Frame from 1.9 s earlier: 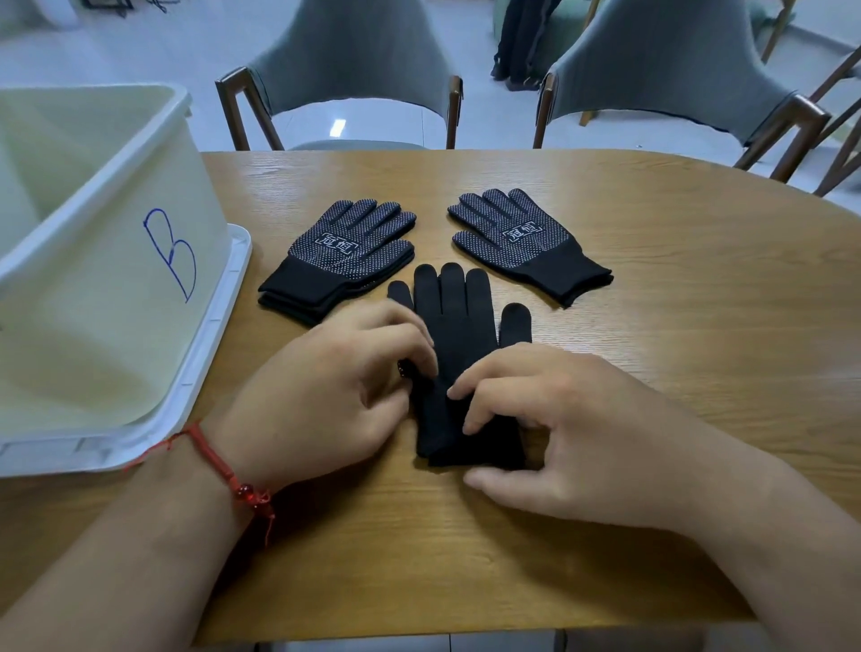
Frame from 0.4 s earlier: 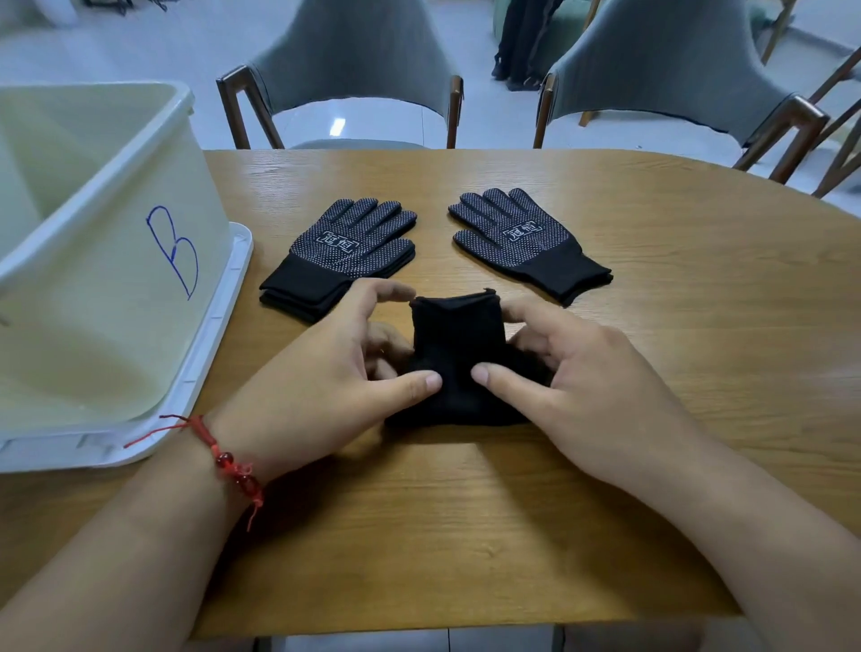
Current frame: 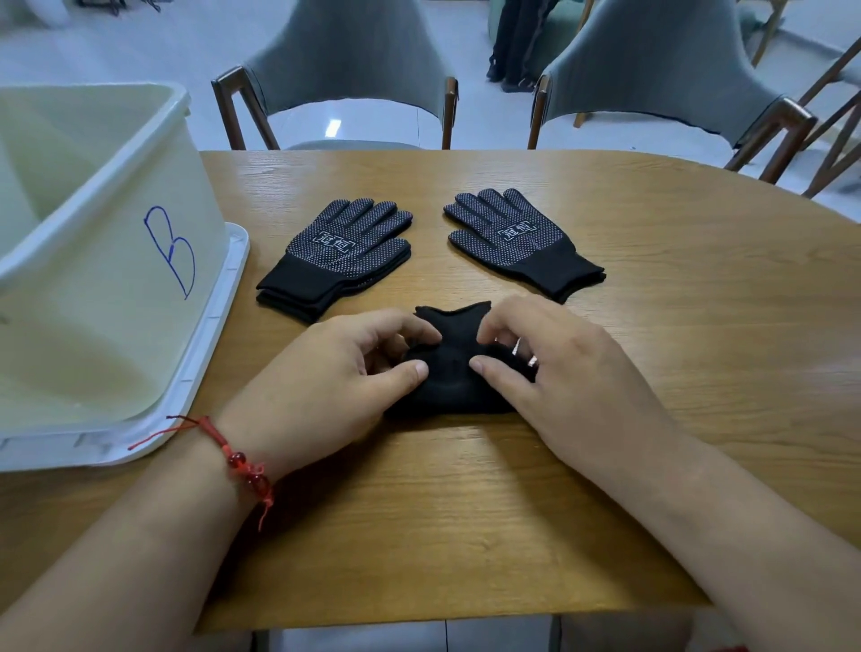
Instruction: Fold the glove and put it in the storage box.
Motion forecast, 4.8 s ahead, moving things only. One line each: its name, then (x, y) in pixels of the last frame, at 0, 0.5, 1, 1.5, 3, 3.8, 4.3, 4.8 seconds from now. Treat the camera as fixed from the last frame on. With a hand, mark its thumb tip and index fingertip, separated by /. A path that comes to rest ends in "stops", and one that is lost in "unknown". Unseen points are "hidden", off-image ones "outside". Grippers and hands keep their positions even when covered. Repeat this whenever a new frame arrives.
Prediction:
pair of black gloves: (453, 366) (449, 362) (468, 367) (456, 356) (443, 340) (385, 335) outside outside
left hand: (424, 367)/(439, 345) (403, 365)/(417, 344) (447, 378)/(449, 362) (438, 338)/(438, 328) (378, 336)/(407, 348) (377, 303)/(354, 271) outside outside
right hand: (479, 361)/(488, 341) (491, 346)/(468, 327) (447, 404)/(438, 355) (479, 352)/(473, 330) (544, 334)/(506, 315) (418, 323)/(420, 277) (61, 217)/(11, 149) outside

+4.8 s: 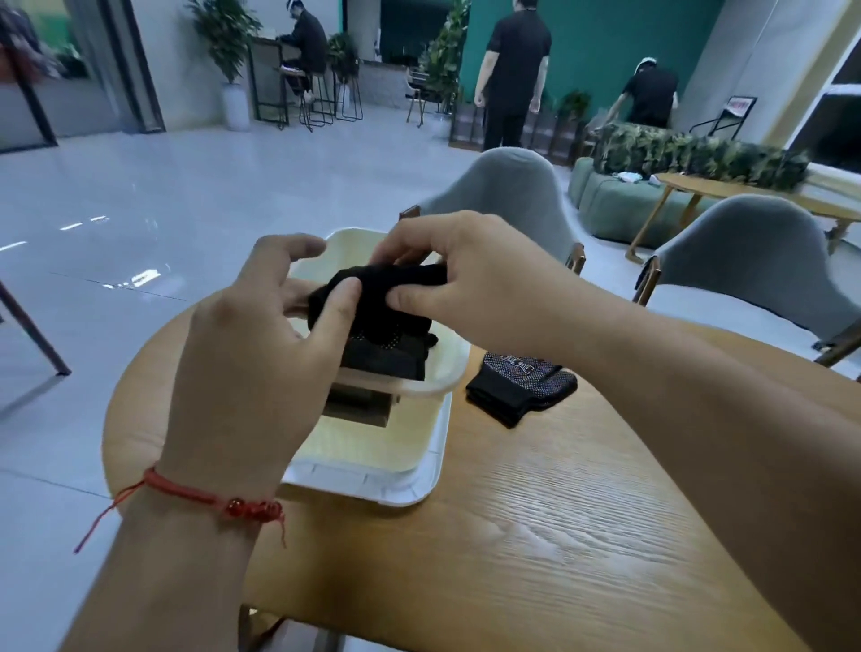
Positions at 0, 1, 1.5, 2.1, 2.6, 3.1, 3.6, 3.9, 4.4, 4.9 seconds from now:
pair of black gloves: (379, 307) (369, 367) (397, 362) stops
black dotted glove: (518, 380) (518, 380) (518, 380) (518, 380) (518, 380) (518, 380) (528, 371) (549, 385) (594, 449) (633, 491)
black dotted glove: (654, 386) (654, 386) (654, 386) (654, 386) (654, 386) (654, 386) (654, 386) (654, 386) (657, 389) (644, 403)
left hand: (351, 278)/(326, 244) (281, 344)/(321, 294) (384, 311)/(388, 289) (558, 362)/(558, 359) (561, 399)/(562, 397) (537, 429)/(535, 397) (542, 437)/(535, 393) (571, 438)/(574, 414) (591, 483)/(612, 483) (637, 514)/(623, 473)
right hand: (393, 290)/(373, 273) (360, 350)/(367, 347) (377, 311)/(385, 295) (577, 358)/(582, 333) (647, 433)/(645, 416) (684, 455)/(671, 420) (679, 456)/(670, 418) (679, 456)/(674, 419) (677, 454)/(677, 417) (710, 466)/(683, 411)

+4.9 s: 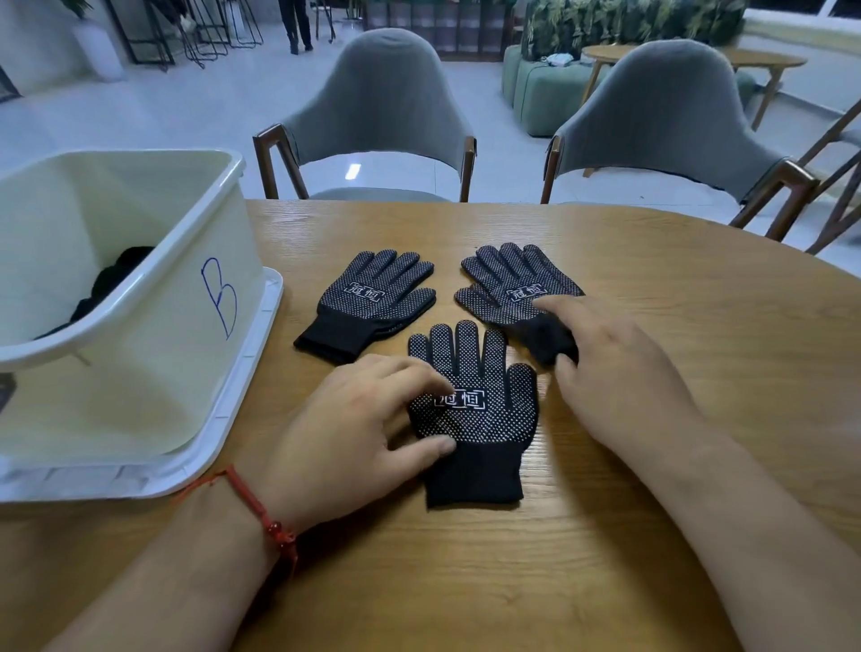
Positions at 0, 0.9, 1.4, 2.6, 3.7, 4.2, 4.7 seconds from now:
black dotted glove: (471, 410) (487, 418) (487, 423) (470, 429) (473, 430) (474, 427) (483, 424)
black dotted glove: (525, 304) (429, 257) (470, 347) (479, 381) (473, 394) (473, 403) (478, 409)
left hand: (454, 440)/(452, 393) (462, 441)/(447, 391) (460, 439)/(441, 389) (458, 435)/(436, 372) (447, 437)/(437, 366) (446, 444)/(446, 377) (441, 457)/(448, 447)
right hand: (567, 361)/(535, 305) (504, 229)/(480, 159) (508, 389)/(496, 342) (516, 431)/(506, 434) (499, 450)/(477, 442) (496, 484)/(470, 442) (540, 398)/(519, 367)

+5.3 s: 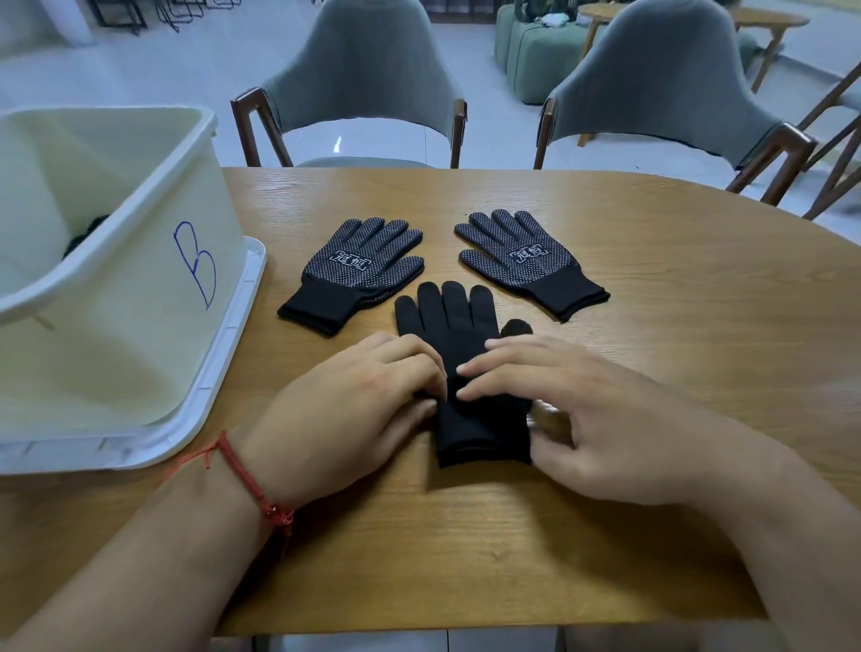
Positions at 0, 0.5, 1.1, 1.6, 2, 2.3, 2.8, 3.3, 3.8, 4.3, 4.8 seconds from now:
black dotted glove: (471, 384) (470, 382) (477, 388) (473, 393) (469, 393) (474, 384) (471, 369) (471, 382) (456, 364) (446, 372) (456, 359)
black dotted glove: (468, 374) (470, 374) (477, 381) (473, 388) (469, 388) (474, 380) (471, 365) (471, 378) (456, 360) (446, 368) (456, 355)
left hand: (437, 401)/(439, 402) (421, 372)/(429, 375) (437, 383)/(428, 336) (446, 379)/(464, 350) (449, 392)/(439, 380) (461, 404)/(457, 389) (450, 356)/(446, 344) (460, 375)/(472, 341) (434, 355)/(448, 330) (361, 347)/(415, 356) (445, 362)/(426, 320)
right hand: (539, 430)/(460, 398) (504, 402)/(465, 377) (493, 371)/(487, 339) (506, 385)/(500, 347) (508, 383)/(468, 374) (492, 395)/(471, 387) (481, 376)/(477, 368) (498, 368)/(494, 335) (525, 367)/(492, 318) (548, 353)/(489, 347) (471, 352)/(508, 338)

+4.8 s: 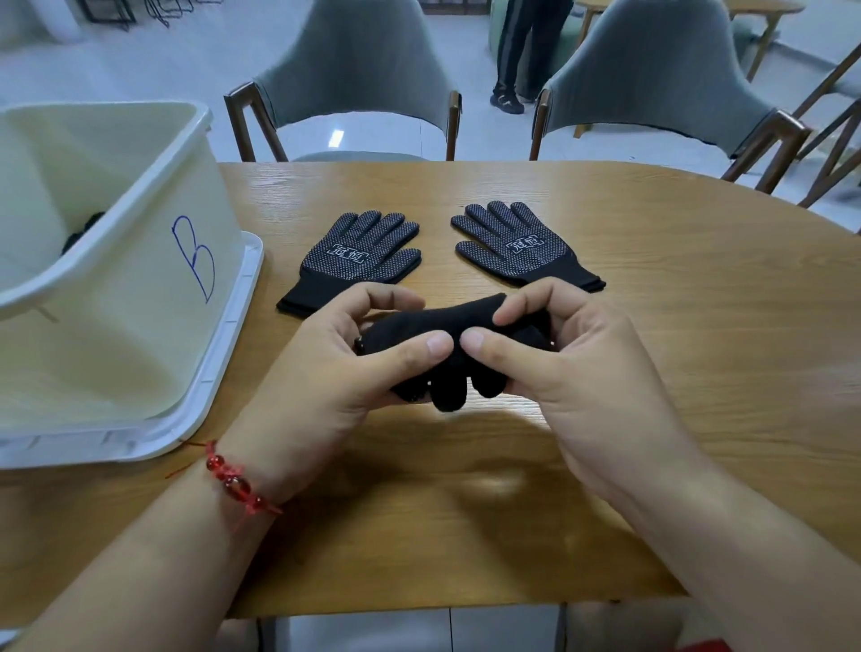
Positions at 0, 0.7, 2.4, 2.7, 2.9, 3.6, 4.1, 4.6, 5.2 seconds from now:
black dotted glove: (453, 347) (325, 266) hidden (9, 269) outside (14, 281) (30, 289) stops
black dotted glove: (453, 343) (325, 261) hidden (7, 266) outside (15, 278) (33, 285) stops
black dotted glove: (348, 261) (348, 261) (348, 261) (348, 261) (348, 261) (348, 261) (348, 261) (348, 261) (346, 239)
left hand: (443, 349)/(423, 310) (294, 265)/(303, 224) outside outside outside outside (324, 219)/(346, 194) (359, 311)/(366, 273) (352, 317)/(358, 282)
right hand: (468, 340)/(504, 325) (365, 259)/(372, 211) unknown

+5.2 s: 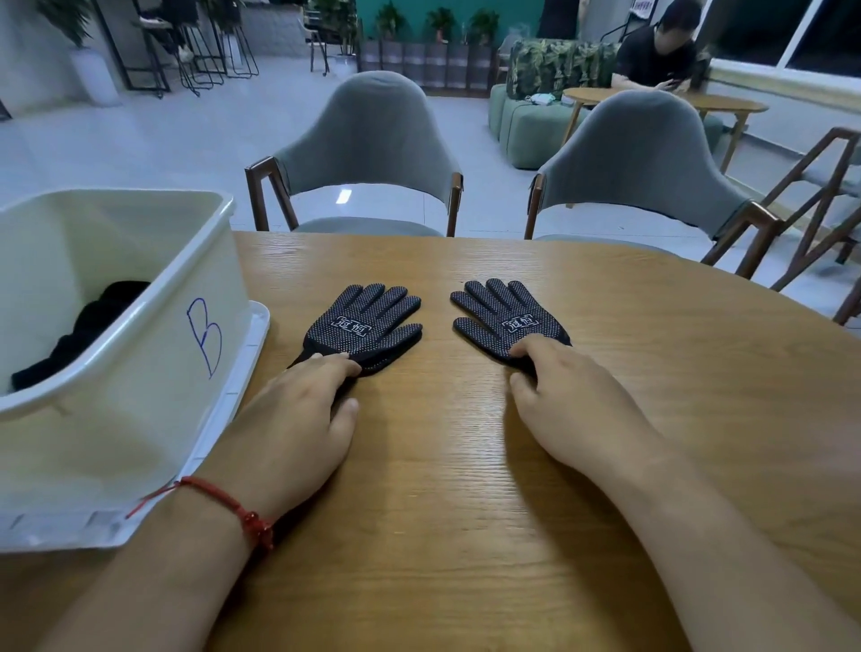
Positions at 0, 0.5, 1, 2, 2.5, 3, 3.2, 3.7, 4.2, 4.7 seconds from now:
black dotted glove: (352, 333) (376, 350) (428, 405) (441, 465) (442, 461) (437, 461) (436, 461) (432, 469) stops
black dotted glove: (518, 327) (516, 326) (517, 330) (465, 345) (428, 366) (439, 389) (440, 396) (429, 417) (427, 429) (430, 444)
left hand: (351, 396)/(359, 359) (364, 396)/(365, 339) (437, 464)/(460, 446) (403, 470)/(435, 418) (405, 472)/(436, 410) (414, 470)/(402, 404) (418, 473)/(401, 377) (415, 470)/(397, 377) (413, 468)/(396, 371) (372, 441)/(375, 376)
right hand: (519, 371)/(512, 356) (507, 375)/(502, 357) (509, 369)/(502, 336) (511, 275)/(486, 255) (453, 389)/(442, 334) (456, 448)/(445, 405) (457, 433)/(428, 408) (447, 459)/(422, 448) (452, 473)/(430, 468) (446, 522)/(433, 488)

